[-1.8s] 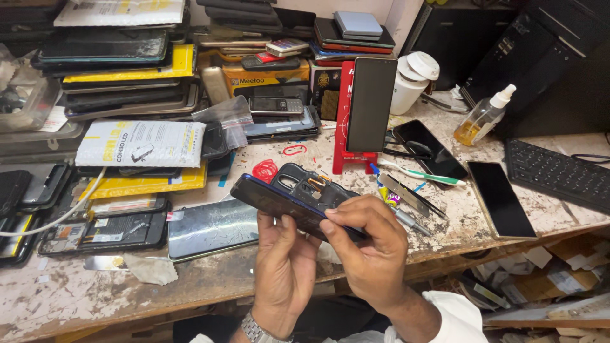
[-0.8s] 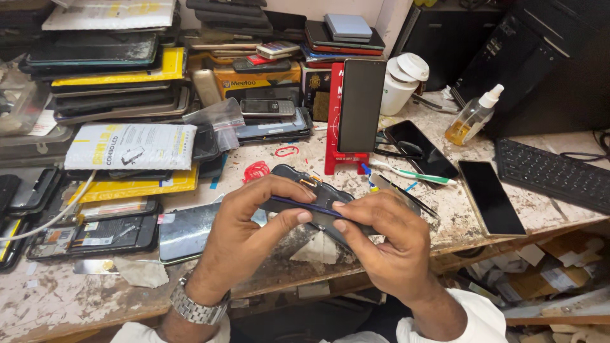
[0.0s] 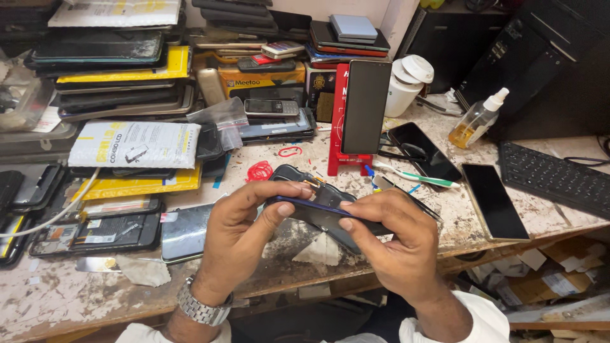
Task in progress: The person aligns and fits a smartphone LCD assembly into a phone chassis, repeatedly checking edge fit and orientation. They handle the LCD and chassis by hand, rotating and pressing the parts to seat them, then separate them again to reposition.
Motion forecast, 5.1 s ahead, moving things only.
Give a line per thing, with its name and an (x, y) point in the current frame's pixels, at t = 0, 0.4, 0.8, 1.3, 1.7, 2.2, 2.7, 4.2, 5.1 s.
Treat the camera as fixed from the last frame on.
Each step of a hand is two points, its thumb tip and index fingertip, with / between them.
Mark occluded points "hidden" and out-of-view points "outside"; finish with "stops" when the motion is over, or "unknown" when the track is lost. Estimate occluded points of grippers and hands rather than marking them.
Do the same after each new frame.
smartphone LCD assembly with battery and board: (322, 219) (325, 207) (327, 199) (344, 196) (341, 199) (351, 214) (353, 218) (342, 225) (343, 229)
blue-edged phone chassis frame: (322, 208) (329, 198) (322, 183) (346, 190) (343, 194) (353, 209) (354, 214) (342, 219) (342, 218)
left hand: (288, 207)/(297, 191) (292, 205)/(283, 166) (295, 198)/(294, 176) (335, 209)/(315, 162) (323, 215)/(321, 195) (329, 227)/(333, 204) (336, 231)/(341, 205) (313, 233)/(317, 217) (311, 234)/(316, 216)
right hand: (344, 222)/(347, 205) (354, 216)/(358, 202) (357, 206)/(362, 186) (394, 178)/(396, 161) (411, 186)/(423, 157) (391, 211)/(400, 197) (373, 224)/(381, 209) (369, 229)/(372, 219) (364, 228)/(373, 219)

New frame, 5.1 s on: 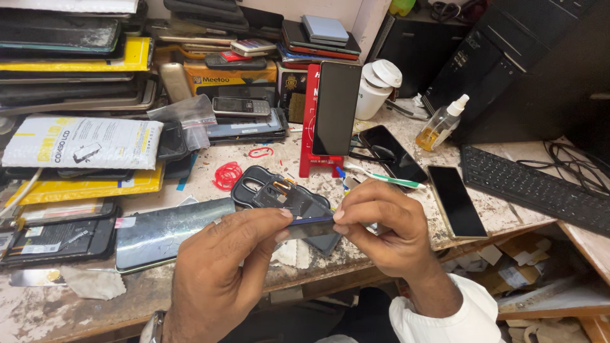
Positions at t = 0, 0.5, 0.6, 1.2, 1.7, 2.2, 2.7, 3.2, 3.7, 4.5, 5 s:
smartphone LCD assembly with battery and board: (311, 231) (309, 230) (310, 231) (308, 232) (308, 234) (312, 244) (315, 246) (314, 246) (304, 215) (239, 199) (244, 196)
blue-edged phone chassis frame: (311, 220) (309, 221) (310, 221) (310, 221) (309, 221) (314, 240) (317, 243) (316, 243) (305, 212) (247, 193) (252, 191)
left hand: (278, 237)/(283, 218) (278, 236)/(282, 217) (278, 238)/(280, 219) (277, 235)/(282, 217) (280, 233)/(281, 216) (287, 257)/(296, 234) (291, 261)/(301, 236) (289, 262)/(298, 237) (273, 219)/(280, 199) (253, 197)/(225, 167) (266, 199)/(229, 170)
right hand: (333, 230)/(342, 220) (333, 230)/(343, 218) (333, 230)/(349, 215) (333, 229)/(346, 218) (333, 229)/(347, 218) (328, 250)/(346, 236) (328, 251)/(346, 242) (326, 250)/(344, 239) (333, 225)/(332, 207) (296, 234)/(286, 222) (299, 234)/(291, 218)

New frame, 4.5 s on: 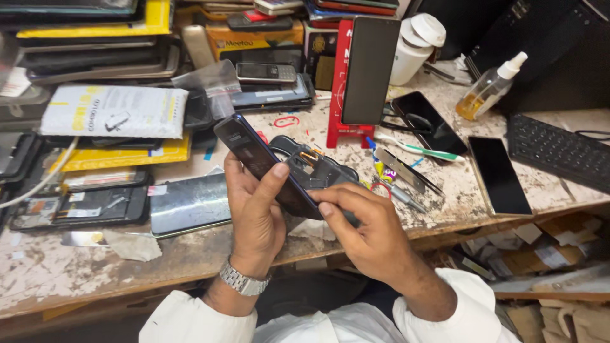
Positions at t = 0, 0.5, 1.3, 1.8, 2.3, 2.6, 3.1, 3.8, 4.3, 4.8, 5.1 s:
smartphone LCD assembly with battery and board: (267, 170) (272, 167) (276, 168) (292, 174) (307, 163) (316, 158) (345, 156) (349, 170) (342, 126) (290, 163) (288, 167)
blue-edged phone chassis frame: (274, 164) (280, 162) (283, 166) (297, 172) (310, 161) (319, 155) (346, 153) (349, 167) (344, 123) (294, 158) (291, 163)
left hand: (282, 168)/(252, 136) (295, 170)/(256, 139) (301, 171)/(266, 146) (314, 175)/(283, 150) (334, 178)/(297, 142) (344, 174)/(306, 125) (349, 189)/(330, 127) (336, 199)/(345, 133) (328, 164)/(252, 82) (294, 155)/(271, 138) (295, 161)/(272, 146)
right hand: (325, 207)/(314, 195) (328, 206)/(319, 190) (324, 199)/(330, 184) (323, 177)/(330, 166) (341, 127)/(331, 115) (358, 121)/(348, 107) (387, 142)/(370, 122) (378, 146)/(360, 131) (404, 159)/(401, 138) (348, 191)/(342, 181) (348, 194)/(347, 185)

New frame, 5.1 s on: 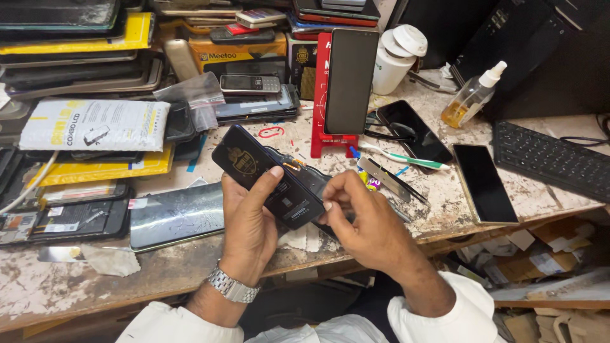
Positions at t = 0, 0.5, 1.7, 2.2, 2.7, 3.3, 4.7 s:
smartphone LCD assembly with battery and board: (268, 178) (279, 184) (291, 191) (293, 194) (295, 201) (297, 202) (271, 179)
blue-edged phone chassis frame: (272, 173) (281, 181) (293, 189) (295, 192) (296, 199) (298, 200) (277, 170)
left hand: (275, 172)/(253, 157) (292, 183)/(266, 160) (304, 191)/(275, 157) (312, 195)/(281, 161) (316, 198)/(289, 171) (316, 195)/(285, 170) (284, 176)/(258, 155)
right hand: (329, 205)/(328, 195) (318, 197)/(319, 181) (289, 143)/(272, 132) (291, 135)/(272, 133) (292, 142)/(275, 134) (279, 149)/(257, 136) (332, 214)/(327, 201)

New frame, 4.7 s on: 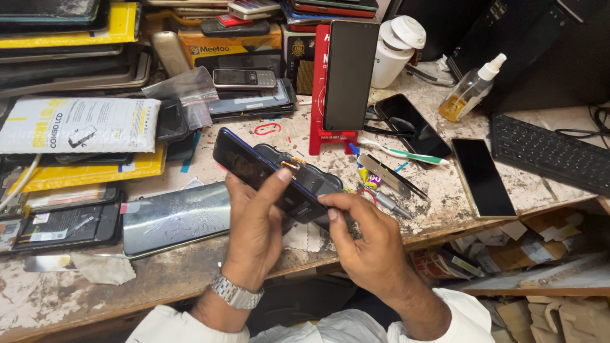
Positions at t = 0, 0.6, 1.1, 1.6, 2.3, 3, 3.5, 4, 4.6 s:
smartphone LCD assembly with battery and board: (270, 179) (270, 180) (269, 180) (269, 180) (263, 178) (267, 181) (264, 181) (289, 149) (277, 146)
blue-edged phone chassis frame: (275, 170) (274, 170) (273, 169) (273, 168) (267, 166) (272, 169) (268, 170) (291, 144) (277, 141)
left hand: (283, 176)/(255, 153) (290, 183)/(260, 155) (286, 182)/(262, 159) (286, 182)/(264, 161) (276, 176)/(262, 155) (280, 183)/(267, 156) (277, 184)/(263, 156) (326, 156)/(266, 135) (330, 150)/(259, 130)
right hand: (333, 214)/(328, 200) (331, 218)/(323, 203) (325, 222)/(322, 200) (325, 223)/(322, 192) (312, 226)/(311, 194) (314, 229)/(317, 198) (309, 234)/(312, 200) (277, 99)/(258, 95) (264, 111)/(224, 106)

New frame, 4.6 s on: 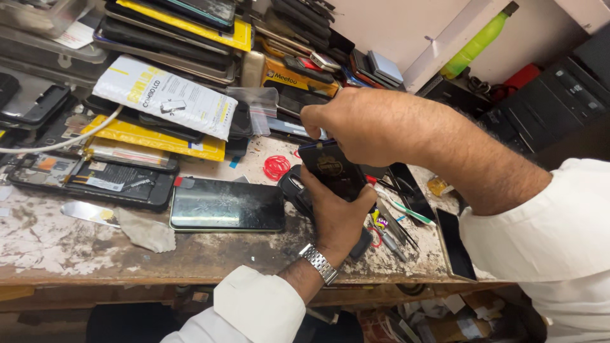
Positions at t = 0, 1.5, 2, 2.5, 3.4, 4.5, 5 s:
smartphone LCD assembly with battery and board: (335, 173) (322, 209) (301, 219) (286, 219) (236, 208) (242, 206) (259, 203)
blue-edged phone chassis frame: (337, 170) (332, 192) (327, 195) (342, 188) (361, 194) (364, 199) (356, 217)
left hand: (370, 190)/(312, 157) (333, 210)/(311, 173) (306, 206)/(313, 191) (281, 203)/(285, 177) (244, 201)/(224, 171) (243, 201)/(222, 174) (309, 224)/(295, 194)
right hand: (351, 144)/(314, 130) (356, 215)/(356, 197) (353, 218)/(354, 202) (368, 215)/(367, 198) (385, 216)/(384, 201) (392, 223)/(390, 206) (394, 230)/(386, 212)

